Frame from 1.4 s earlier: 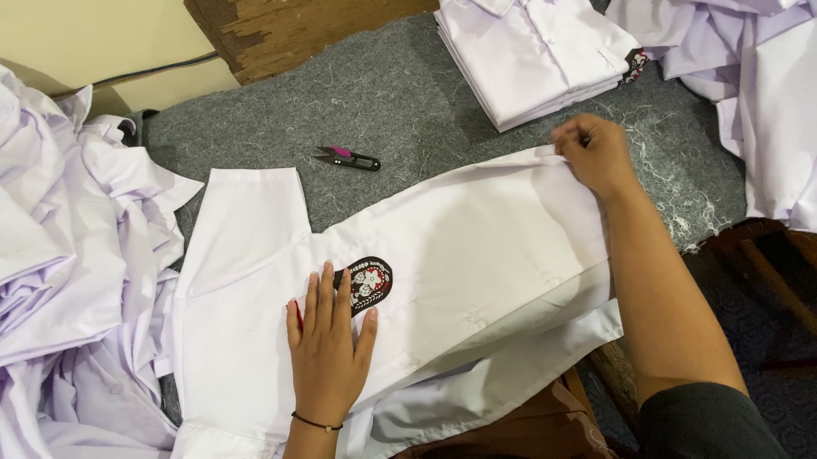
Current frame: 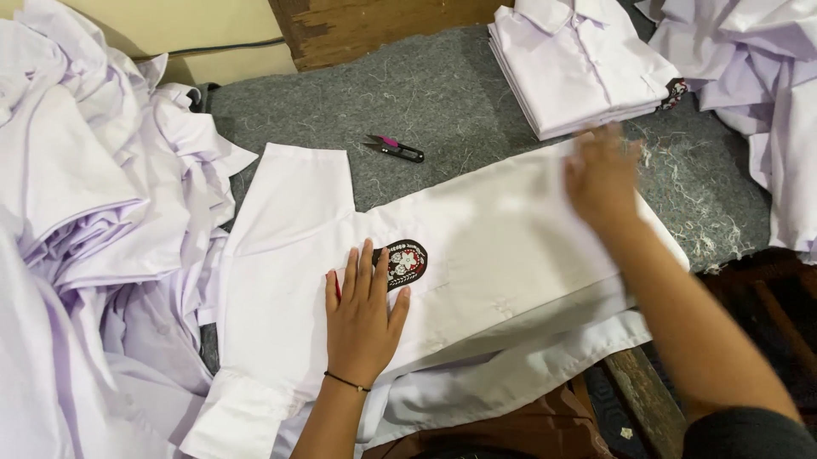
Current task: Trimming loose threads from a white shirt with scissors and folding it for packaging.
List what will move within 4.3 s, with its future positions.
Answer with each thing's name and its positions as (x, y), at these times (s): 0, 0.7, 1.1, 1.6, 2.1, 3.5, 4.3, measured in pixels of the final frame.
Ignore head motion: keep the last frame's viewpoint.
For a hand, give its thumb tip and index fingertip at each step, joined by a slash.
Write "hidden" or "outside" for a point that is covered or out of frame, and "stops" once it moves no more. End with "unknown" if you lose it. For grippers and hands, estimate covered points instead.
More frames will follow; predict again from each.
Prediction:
left hand: (406, 290)/(384, 251) (403, 292)/(378, 252) (403, 292)/(386, 254) (315, 360)/(291, 312) outside/(203, 379) (180, 451)/(195, 367) (201, 368)/(206, 387)
right hand: (569, 161)/(580, 140) (573, 197)/(574, 164) (643, 190)/(646, 191) (643, 223)/(672, 240) (648, 215)/(670, 231) (655, 197)/(667, 217) (648, 203)/(668, 224)

